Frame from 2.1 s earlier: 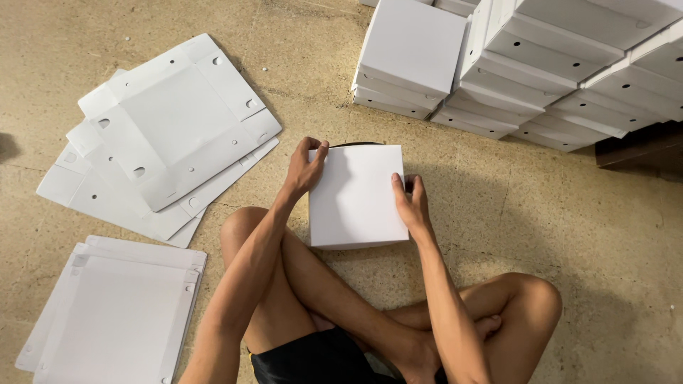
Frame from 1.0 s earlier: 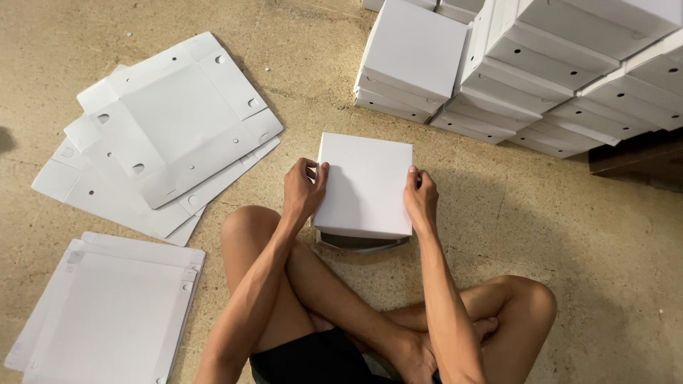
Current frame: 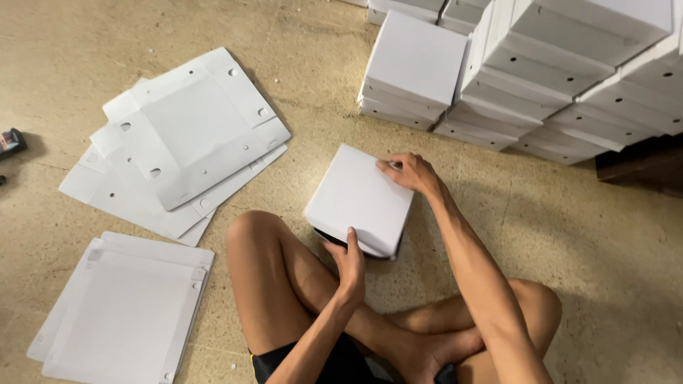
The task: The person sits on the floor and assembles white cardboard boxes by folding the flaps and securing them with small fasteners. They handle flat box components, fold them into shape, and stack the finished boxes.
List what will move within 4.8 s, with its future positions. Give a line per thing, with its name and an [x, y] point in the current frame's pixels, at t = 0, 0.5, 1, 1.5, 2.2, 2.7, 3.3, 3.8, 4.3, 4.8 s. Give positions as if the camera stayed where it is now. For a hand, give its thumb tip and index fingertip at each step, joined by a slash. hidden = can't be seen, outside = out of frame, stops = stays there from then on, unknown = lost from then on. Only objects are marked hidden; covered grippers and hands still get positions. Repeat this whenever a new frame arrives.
white lidded cardboard box: [361, 201] [375, 188] [371, 188] [370, 190] [383, 209] [385, 204] [382, 218] [376, 220] stops
left hand: [354, 224]/[320, 237] [344, 187]/[324, 173] [338, 186]/[319, 181] [331, 193]/[324, 184] [353, 206]/[334, 186] [368, 168]/[348, 152] [364, 179]/[353, 165] [353, 173]/[345, 170] [357, 175]/[349, 170] [355, 171]/[348, 159]
right hand: [377, 163]/[385, 163] [420, 186]/[419, 176] [407, 203]/[413, 191] [406, 208]/[421, 196] [412, 214]/[421, 222] [415, 196]/[431, 201] [415, 208]/[425, 206] [405, 210]/[419, 212] [417, 210]/[429, 213] [412, 207]/[434, 196]

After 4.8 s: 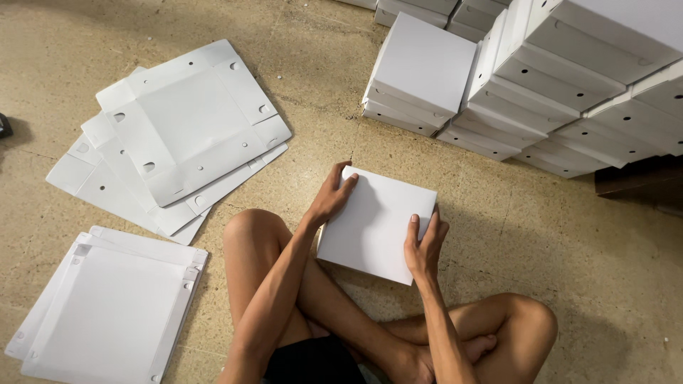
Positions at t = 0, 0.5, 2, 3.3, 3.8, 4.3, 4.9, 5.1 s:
white lidded cardboard box: [378, 225] [377, 224] [374, 230] [380, 179] [421, 41] [430, 34] [433, 47] [433, 47]
left hand: [358, 176]/[351, 163] [357, 173]/[352, 166] [374, 195]/[354, 166] [348, 193]/[329, 172] [391, 35]/[383, 42] [380, 38]/[369, 36] [242, 285]/[227, 264] [251, 284]/[240, 262]
right hand: [415, 217]/[436, 206] [417, 219]/[433, 213] [423, 176]/[414, 191] [442, 240]/[428, 228] [403, 242]/[430, 223] [407, 245]/[434, 229] [360, 205]/[382, 187] [295, 161]/[318, 142]

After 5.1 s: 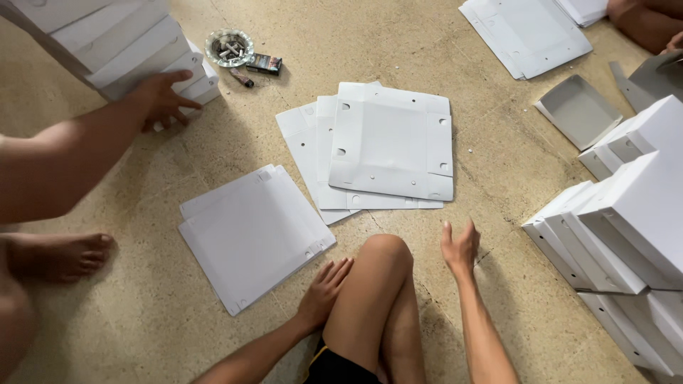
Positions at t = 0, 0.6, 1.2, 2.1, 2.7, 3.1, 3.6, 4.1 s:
white cardboard box blank with grey inside: [392, 141] [391, 138] [391, 137] [408, 93] [541, 240] [596, 371] [493, 346] [500, 352]
left hand: [351, 289]/[356, 267] [347, 286]/[354, 263] [347, 284]/[355, 262] [347, 285]/[355, 263] [347, 292]/[354, 268] [328, 262]/[337, 248] [450, 304]/[442, 268] [448, 294]/[454, 262]
right hand: [447, 223]/[471, 220] [417, 181]/[453, 184] [422, 182]/[465, 173] [467, 108]/[473, 104] outside/[671, 215] outside/[530, 375] [493, 383]/[500, 370] outside

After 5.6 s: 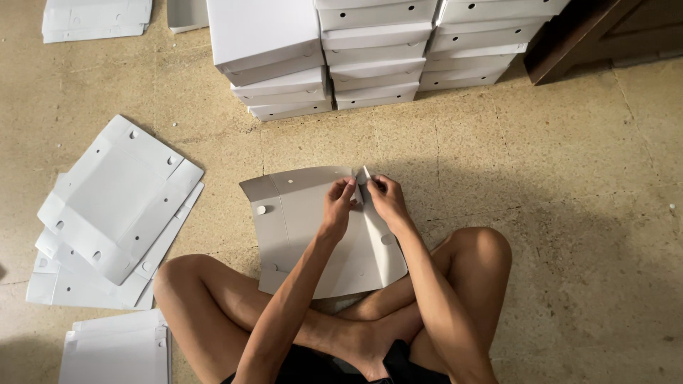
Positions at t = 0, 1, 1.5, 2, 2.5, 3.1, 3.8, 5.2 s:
white cardboard box blank with grey inside: [322, 231] [323, 233] [324, 234] [323, 230] [323, 231] [318, 226] [309, 219] [295, 195]
left hand: [356, 179]/[357, 182] [357, 182]/[358, 182] [354, 184]/[356, 182] [358, 184]/[358, 188] [357, 182]/[357, 186] [357, 182]/[360, 185] [370, 191]/[369, 185] [340, 239]/[336, 241]
right hand: [368, 181]/[365, 182] [364, 182]/[364, 188] [363, 181]/[362, 190] [364, 183]/[370, 189] [367, 183]/[370, 186] [371, 182]/[369, 185] [371, 184]/[373, 190] [351, 221]/[369, 214]

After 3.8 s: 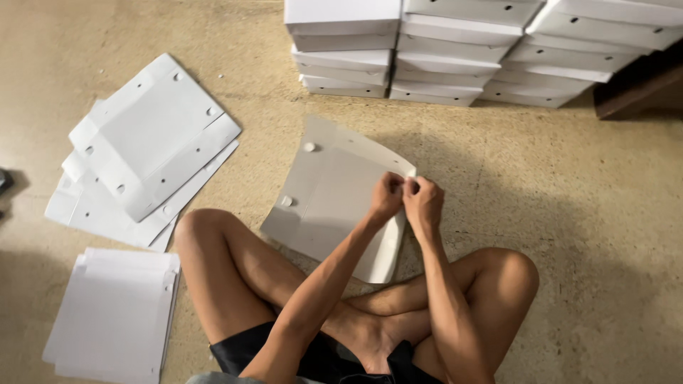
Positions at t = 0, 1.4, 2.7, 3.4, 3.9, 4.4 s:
white cardboard box blank with grey inside: [337, 198] [332, 171] [304, 175] [297, 177] [322, 200] [325, 208]
left hand: [403, 185]/[403, 179] [369, 225]/[362, 226] [344, 214]/[349, 220] [347, 216]/[350, 213] [372, 132]/[362, 121] [349, 164]/[353, 154]
right hand: [411, 178]/[411, 184] [383, 210]/[401, 207] [347, 218]/[351, 225] [345, 217]/[354, 230] [358, 225]/[379, 241] [378, 187]/[379, 183]

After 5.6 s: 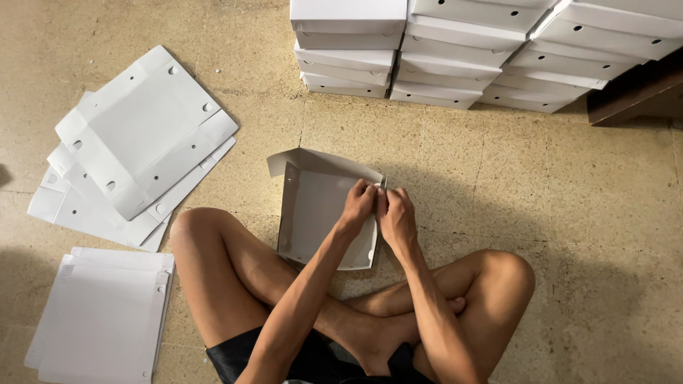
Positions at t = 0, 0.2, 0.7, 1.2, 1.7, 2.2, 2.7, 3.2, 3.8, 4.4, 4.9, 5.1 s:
white cardboard box blank with grey inside: [329, 211] [329, 212] [334, 192] [347, 208] [330, 205] [330, 207] [348, 172] [342, 165] [340, 161] [340, 161] [335, 165] [336, 166]
left hand: [375, 186]/[376, 191] [373, 192]/[378, 197] [395, 209]/[399, 197] [339, 268]/[340, 270] [373, 173]/[373, 175] [381, 185]/[389, 188] [390, 224]/[386, 209] [370, 213]/[367, 216] [368, 199]/[362, 207] [367, 199]/[361, 208] [364, 199]/[366, 206] [362, 206]/[367, 198]
right hand: [379, 191]/[382, 202] [377, 192]/[381, 202] [403, 186]/[394, 205] [413, 190]/[416, 194] [393, 196]/[397, 217] [382, 202]/[382, 197] [390, 202]/[393, 219] [382, 208]/[389, 198] [370, 207]/[381, 194] [370, 205]/[379, 195] [372, 202]/[373, 205] [368, 201]/[368, 206]

